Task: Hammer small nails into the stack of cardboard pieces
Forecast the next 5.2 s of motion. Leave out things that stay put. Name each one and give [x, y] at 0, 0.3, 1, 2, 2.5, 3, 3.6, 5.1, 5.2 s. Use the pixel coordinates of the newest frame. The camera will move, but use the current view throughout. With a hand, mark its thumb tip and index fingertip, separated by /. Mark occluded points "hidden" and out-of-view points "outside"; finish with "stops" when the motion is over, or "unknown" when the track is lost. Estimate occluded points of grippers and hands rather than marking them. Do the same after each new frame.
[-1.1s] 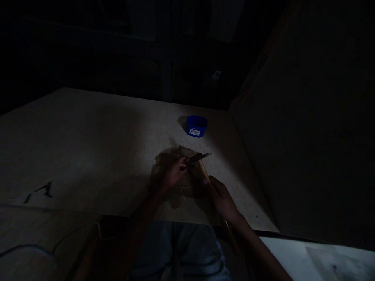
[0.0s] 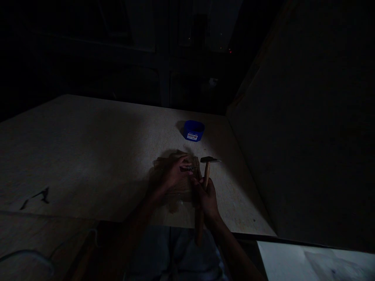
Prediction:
wooden-handled hammer: hidden hidden [204, 191] [210, 194] [210, 194] [205, 194] [205, 198] [203, 202] [203, 201]
small nail: hidden hidden hidden hidden hidden [29, 205] [174, 175] [187, 170] [187, 170]
left hand: [191, 173]/[190, 157] [193, 172]/[192, 159] [193, 172]/[193, 159] [122, 180]/[121, 173] [48, 202]/[38, 200] [37, 212]/[30, 204] [173, 175]/[175, 174] [184, 170]/[187, 168] [184, 170]/[187, 168]

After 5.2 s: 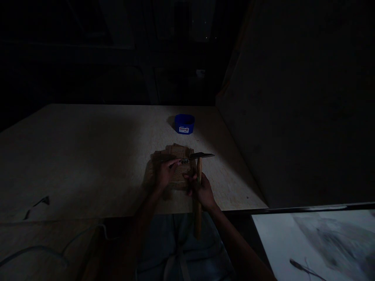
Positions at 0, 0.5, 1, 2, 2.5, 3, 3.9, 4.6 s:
wooden-handled hammer: [199, 187] [199, 186] [204, 182] [197, 177] [199, 177] [203, 176] [198, 183] [198, 183]
right hand: [191, 176]/[195, 179] [191, 176]/[195, 178] [197, 173]/[195, 183] [190, 172]/[190, 179] [190, 169]/[190, 177] [195, 166]/[195, 176] [198, 170]/[190, 173] [198, 169]/[191, 172]

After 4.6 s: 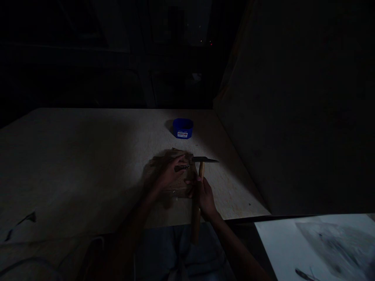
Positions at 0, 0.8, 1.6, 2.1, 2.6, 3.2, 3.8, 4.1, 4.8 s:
small nail: hidden hidden hidden [4, 240] [20, 222] [166, 167] [178, 165] [178, 165] [173, 166]
left hand: [185, 170]/[186, 155] [186, 170]/[188, 157] [107, 190]/[99, 179] [9, 241]/outside [20, 224]/[18, 217] [166, 169]/[166, 166] [176, 167]/[177, 165] [178, 168]/[178, 165] [172, 165]/[173, 163]
right hand: [199, 177]/[192, 180] [199, 176]/[193, 182] [204, 180]/[199, 189] [203, 184]/[200, 193] [203, 182]/[198, 192] [204, 179]/[199, 188] [198, 182]/[192, 184] [197, 182]/[191, 184] [201, 180]/[194, 182]

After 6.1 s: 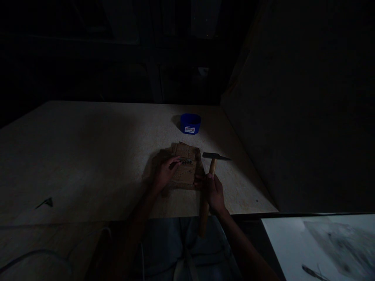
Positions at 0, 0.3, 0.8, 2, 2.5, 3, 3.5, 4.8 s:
wooden-handled hammer: [209, 187] [209, 188] [209, 188] [203, 182] [203, 182] [205, 179] [207, 186] [211, 186]
left hand: [180, 163]/[180, 158] [179, 163]/[180, 158] [179, 164]/[181, 160] [179, 166]/[178, 158] [179, 166]/[178, 158] [179, 166]/[180, 159] [187, 166]/[189, 159] [169, 167]/[169, 161]

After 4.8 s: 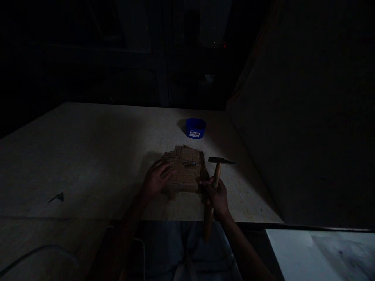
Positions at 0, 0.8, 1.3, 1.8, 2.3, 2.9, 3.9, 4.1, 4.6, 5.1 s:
wooden-handled hammer: [214, 191] [217, 189] [216, 190] [215, 192] [213, 192] [212, 191] [218, 186] [213, 183] [206, 184] [214, 181]
small nail: hidden hidden [59, 200] [134, 175] [183, 165] stops
right hand: [204, 181]/[211, 182] [205, 183]/[211, 184] [205, 184]/[212, 184] [206, 181]/[211, 182] [203, 182]/[209, 183] [201, 181]/[207, 183] [212, 174]/[207, 183] [206, 175]/[205, 186] [195, 173]/[194, 183] [208, 168]/[204, 177]

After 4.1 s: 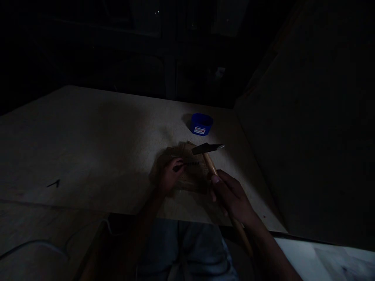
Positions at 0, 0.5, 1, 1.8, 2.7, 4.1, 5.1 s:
wooden-handled hammer: [220, 186] [210, 185] [219, 183] [225, 189] [211, 183] [216, 184] [217, 186]
left hand: [184, 166]/[183, 159] [184, 167]/[183, 159] [186, 166]/[185, 158] [193, 167]/[193, 154] [194, 166]/[198, 154] [195, 166]/[196, 153] unknown
right hand: [212, 177]/[210, 189] [199, 173]/[197, 183] [213, 168]/[208, 177] [223, 174]/[216, 180] [207, 169]/[208, 172] [210, 170]/[212, 174] [210, 173]/[206, 175]

